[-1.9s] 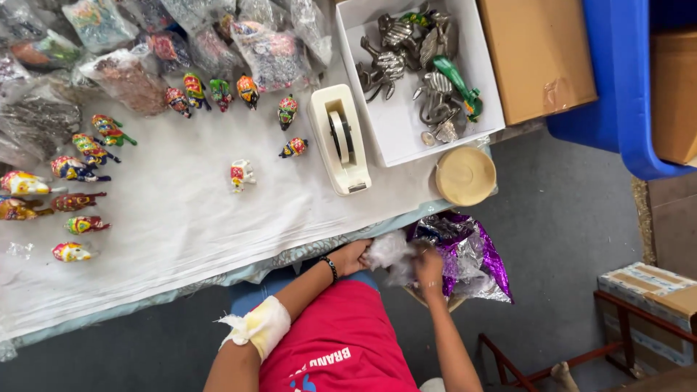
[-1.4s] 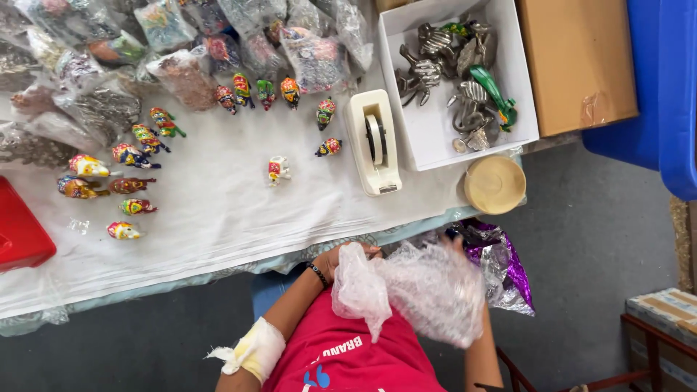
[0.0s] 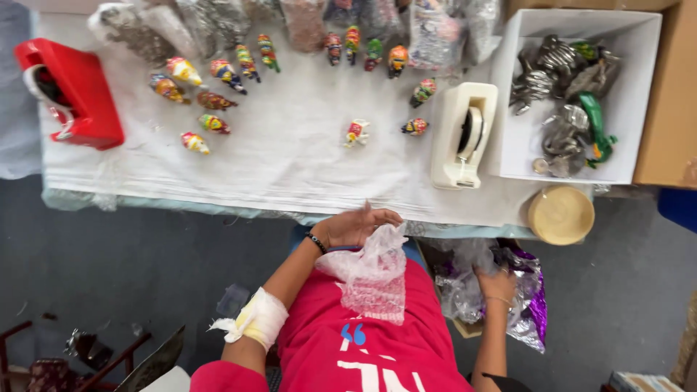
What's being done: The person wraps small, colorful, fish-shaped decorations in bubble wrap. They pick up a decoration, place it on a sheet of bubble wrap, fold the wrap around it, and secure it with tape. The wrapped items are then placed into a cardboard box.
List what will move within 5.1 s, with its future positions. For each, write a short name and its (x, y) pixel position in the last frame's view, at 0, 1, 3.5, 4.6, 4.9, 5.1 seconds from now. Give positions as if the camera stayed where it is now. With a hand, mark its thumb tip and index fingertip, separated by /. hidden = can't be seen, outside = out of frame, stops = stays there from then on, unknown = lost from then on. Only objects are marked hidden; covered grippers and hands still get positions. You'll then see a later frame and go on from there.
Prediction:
clear bubble wrap sheet: (370, 275) (287, 187) (282, 132) (281, 112) (286, 114) (295, 97)
crumpled bubble wrap piece: (468, 278) hidden (443, 248) stops
left hand: (369, 205)/(397, 221) (268, 157)/(272, 144) (246, 118)/(252, 100) (215, 93)/(205, 77) (270, 120)/(244, 58) (244, 98)/(239, 59)
right hand: (474, 263)/(502, 257) (290, 185)/(299, 164) unknown

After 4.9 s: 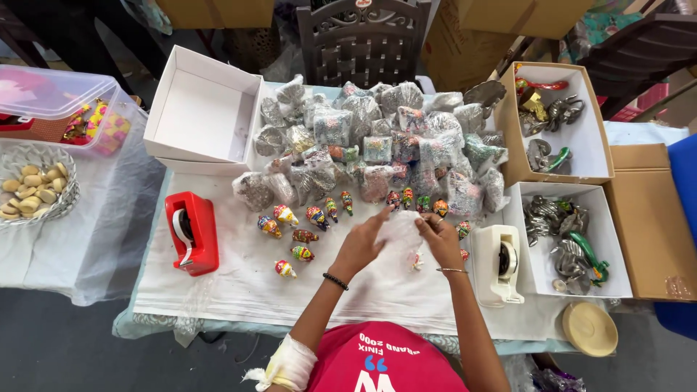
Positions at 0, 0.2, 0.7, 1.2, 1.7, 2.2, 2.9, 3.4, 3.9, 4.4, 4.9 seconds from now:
clear bubble wrap sheet: (399, 242) (405, 231) (388, 254) (417, 273) (410, 269) (402, 251) (415, 237) (405, 254) (403, 273) (399, 246) (397, 275)
left hand: (392, 245)/(385, 204) (369, 230)/(370, 204) (366, 229)/(371, 217) (408, 258)/(395, 214) (367, 217)/(375, 209) (361, 221)/(366, 221) (361, 232)/(369, 223) (366, 235)/(368, 229) (373, 278)/(364, 275) (341, 258)/(332, 236) (365, 263)/(371, 247)
right hand: (422, 221)/(420, 221) (455, 216)/(464, 208) (408, 239)/(402, 238) (409, 245)/(413, 235) (438, 234)/(422, 228) (445, 238)/(449, 225) (452, 241)/(446, 227) (423, 241)/(453, 227) (428, 252)/(434, 249) (453, 207)/(445, 212) (440, 256)/(437, 244)

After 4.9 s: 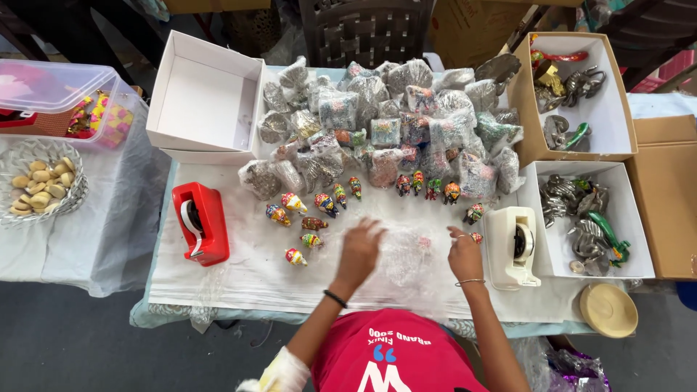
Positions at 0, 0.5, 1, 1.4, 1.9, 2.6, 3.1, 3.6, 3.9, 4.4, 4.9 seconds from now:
white painted elephant figurine: (423, 244) (434, 242) (425, 238) (402, 246) (400, 246) (400, 246) (400, 246) (400, 254) (399, 253) (401, 253) (398, 259)
clear bubble wrap sheet: (408, 259) (402, 254) (393, 251) (397, 248) (401, 249) (402, 258) (397, 250) (390, 251) (395, 257) (403, 262) (391, 268)
left hand: (376, 246)/(381, 230) (398, 286)/(388, 242) (427, 283)/(410, 234) (381, 282)/(368, 241) (375, 275)/(365, 249) (359, 259)/(365, 253) (363, 255)/(365, 244) (399, 262)/(402, 260) (401, 255)/(402, 235) (393, 251)/(397, 251) (365, 285)/(377, 279)
right hand: (452, 240)/(449, 227) (422, 261)/(435, 227) (419, 257)/(426, 231) (400, 263)/(402, 233) (420, 262)/(424, 237) (444, 255)/(442, 252) (432, 245)/(439, 247) (412, 237)/(413, 216) (405, 240)/(403, 231) (413, 261)/(412, 253) (413, 265)/(406, 263)

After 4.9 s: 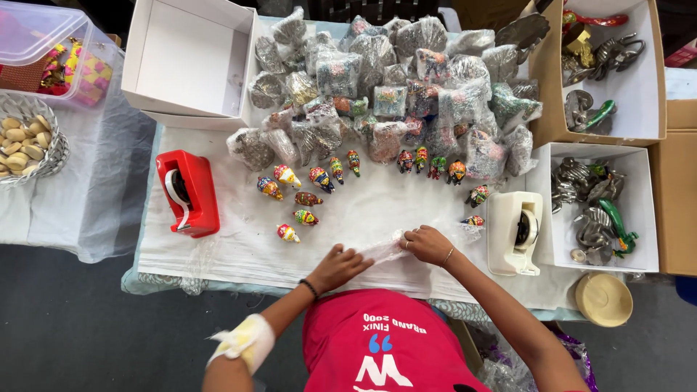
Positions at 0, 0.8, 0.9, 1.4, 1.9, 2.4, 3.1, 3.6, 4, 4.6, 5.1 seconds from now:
white painted elephant figurine: (392, 248) (403, 259) (404, 259) (403, 256) (406, 267) (408, 271) (411, 276) (400, 264) (392, 248) (402, 234) (382, 235)
clear bubble wrap sheet: (386, 250) (406, 258) (406, 259) (406, 257) (418, 265) (410, 264) (419, 258) (401, 248) (392, 243) (399, 229) (382, 227)
left hand: (358, 268)/(371, 262) (394, 266)/(397, 259) (393, 267)/(397, 260) (402, 258)/(404, 248) (399, 257)/(409, 245) (398, 253)/(409, 241) (404, 265)/(406, 240) (394, 261)/(399, 236) (370, 250)/(376, 234) (367, 254)/(369, 241) (386, 237)/(389, 229)
right hand: (408, 247)/(401, 245) (434, 274)/(415, 264) (428, 277)/(414, 264) (399, 272)/(406, 266) (401, 288)/(402, 285) (404, 321)/(401, 320) (469, 383)/(460, 356) (404, 256)/(397, 244) (409, 237)/(402, 229) (415, 238)/(409, 232) (409, 240)/(402, 234)

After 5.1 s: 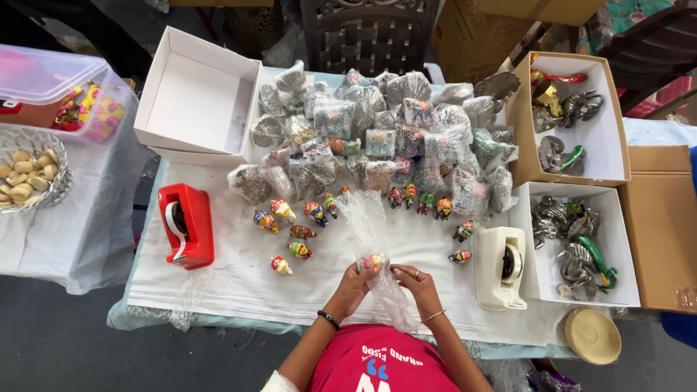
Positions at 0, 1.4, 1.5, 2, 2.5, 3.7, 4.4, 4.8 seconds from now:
white painted elephant figurine: (372, 264) (389, 268) (390, 266) (387, 254) (392, 249) (393, 280) (378, 285) (377, 292)
clear bubble wrap sheet: (374, 259) (390, 278) (390, 280) (387, 272) (391, 266) (401, 252) (393, 253) (398, 264)
left hand: (377, 268)/(380, 261) (387, 280)/(397, 265) (389, 280)/(397, 264) (388, 267)/(380, 244) (391, 268)/(380, 235) (401, 288)/(410, 272) (386, 292)/(392, 277) (381, 301)/(389, 283)
right hand: (399, 273)/(392, 268) (383, 269)/(380, 250) (382, 267)/(380, 249) (391, 264)/(388, 255) (394, 256)/(388, 252) (414, 296)/(425, 256) (439, 260)/(424, 236) (376, 287)/(367, 270)

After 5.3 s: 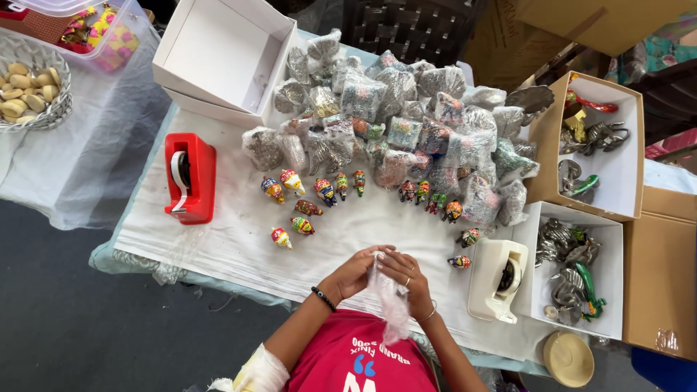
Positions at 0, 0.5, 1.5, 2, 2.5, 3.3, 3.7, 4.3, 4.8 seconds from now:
white painted elephant figurine: (380, 268) (388, 256) (381, 250) (383, 248) (382, 246) (377, 255) stops
clear bubble wrap sheet: (389, 294) (408, 272) (394, 252) (393, 250) (393, 247) (385, 258) stops
left hand: (380, 256)/(392, 252) (367, 239)/(392, 242) (384, 253)/(378, 250) (386, 252)/(376, 250) (384, 253)/(380, 235) (376, 256)/(377, 242) (378, 253)/(384, 244) (383, 264)/(385, 250) (383, 266)/(378, 235)
right hand: (386, 281)/(379, 265) (388, 260)/(385, 249) (389, 263)/(393, 250) (412, 247)/(405, 243) (410, 250)/(407, 243) (391, 270)/(394, 262) (388, 259)/(395, 253) (407, 247)/(411, 238) (386, 273)/(391, 240)

